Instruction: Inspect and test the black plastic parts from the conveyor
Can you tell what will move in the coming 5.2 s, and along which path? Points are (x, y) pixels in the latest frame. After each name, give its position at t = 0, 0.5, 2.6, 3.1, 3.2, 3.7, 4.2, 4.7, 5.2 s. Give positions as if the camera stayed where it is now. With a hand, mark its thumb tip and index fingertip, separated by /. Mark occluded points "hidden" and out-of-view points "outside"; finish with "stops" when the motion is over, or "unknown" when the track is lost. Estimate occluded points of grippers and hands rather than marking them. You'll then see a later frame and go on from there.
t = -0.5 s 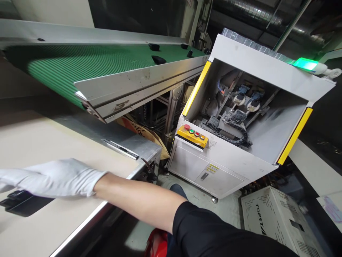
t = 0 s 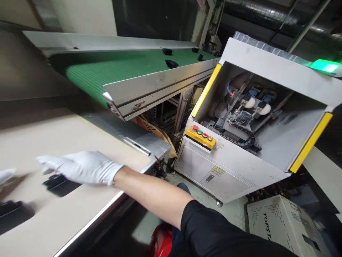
black plastic part: (13, 216) hidden outside stops
black plastic part: (61, 184) (85, 171) hidden hidden hidden hidden (70, 182) stops
black plastic part: (172, 64) (172, 64) (167, 62) (190, 89) (195, 95) (222, 129) (179, 153) (183, 233) (183, 243)
black plastic part: (167, 51) (167, 51) (167, 51) (167, 51) (169, 53) (173, 51) (160, 172) (159, 253) outside

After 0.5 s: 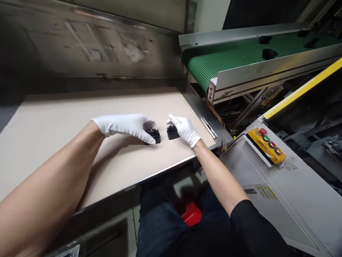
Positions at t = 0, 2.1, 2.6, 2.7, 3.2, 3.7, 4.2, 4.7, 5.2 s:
black plastic part: (269, 54) (262, 55) (282, 86) (287, 94) (320, 146) (254, 150) (236, 223) (231, 230) (233, 235)
black plastic part: (265, 39) (265, 39) (265, 39) (264, 43) (281, 39) (229, 156) (210, 219) (207, 223) (210, 226)
right hand: (167, 115)/(166, 126) (264, 57)/(262, 60) (280, 126)/(270, 114) unknown

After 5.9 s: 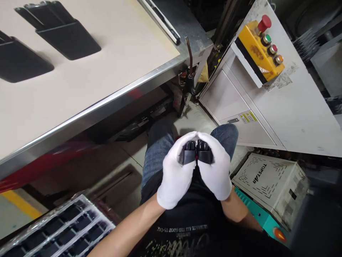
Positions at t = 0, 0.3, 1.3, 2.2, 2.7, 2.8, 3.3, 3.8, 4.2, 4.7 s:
black plastic part: (204, 152) (198, 151) (205, 156) (207, 164) (182, 195) (175, 212) (179, 201) (194, 172) (189, 169) hidden
black plastic part: (189, 153) (186, 151) (178, 154) (176, 159) (169, 156) (170, 155) (171, 156) (169, 160) (161, 161) (136, 191)
left hand: (196, 154)/(195, 135) (193, 160)/(191, 131) (191, 167)/(175, 129) (186, 171)/(167, 132) (179, 157)/(155, 132) (177, 161)/(152, 132) (178, 161)/(153, 132) (171, 155)/(152, 134) (161, 171)/(157, 146) (127, 215)/(130, 187)
right hand: (202, 149)/(197, 135) (197, 154)/(198, 130) (197, 157)/(209, 132) (202, 159)/(209, 138) (192, 200)/(164, 153) (189, 210)/(147, 169) (191, 205)/(154, 160) (198, 172)/(183, 134) (179, 172)/(182, 137) unknown

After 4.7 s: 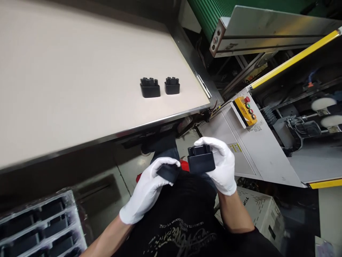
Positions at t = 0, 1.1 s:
black plastic part: (201, 160) (174, 148)
right hand: (192, 167)/(203, 143) (168, 152)/(179, 127)

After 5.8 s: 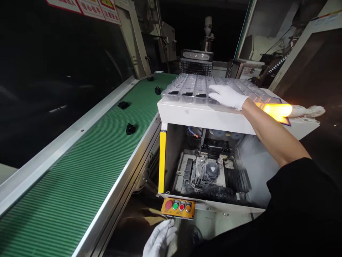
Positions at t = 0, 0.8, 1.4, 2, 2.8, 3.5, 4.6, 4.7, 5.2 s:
black plastic part: hidden hidden hidden hidden outside hidden outside outside (195, 146)
black plastic part: hidden hidden hidden hidden outside outside outside outside (237, 161)
black plastic part: (205, 148) (205, 148) (206, 145) (207, 144) outside hidden hidden hidden hidden
black plastic part: (225, 150) (225, 150) (225, 149) (225, 147) (162, 242) hidden hidden hidden hidden
left hand: (170, 225)/(168, 222) (202, 161)/(195, 150) (212, 153)/(208, 151) (212, 153)/(209, 150) outside unknown
right hand: (210, 98)/(209, 96) (234, 169)/(234, 168) (217, 153)/(218, 152) (217, 152)/(218, 151) (168, 236)/(173, 239) unknown

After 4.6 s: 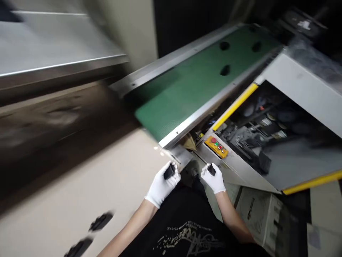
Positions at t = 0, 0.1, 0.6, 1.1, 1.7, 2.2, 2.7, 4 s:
black plastic part: (169, 171) (187, 166) (272, 112) (271, 118) (268, 123) (264, 125) (269, 122) (267, 120)
black plastic part: (212, 170) (219, 178) (298, 143) (283, 132) (275, 130) (275, 133) (284, 131) (278, 130)
left hand: (170, 164)/(170, 164) (190, 160)/(190, 159) (277, 117)/(270, 116) (274, 124)/(267, 123) (272, 124)/(266, 126) (267, 125)/(264, 126) (279, 121)/(272, 124) (191, 188)/(190, 193)
right hand: (211, 163)/(209, 167) (219, 172)/(218, 173) (292, 137)/(292, 139) (277, 128)/(277, 131) (272, 124)/(274, 131) (269, 128)/(271, 131) (279, 124)/(275, 129) (208, 155)/(207, 148)

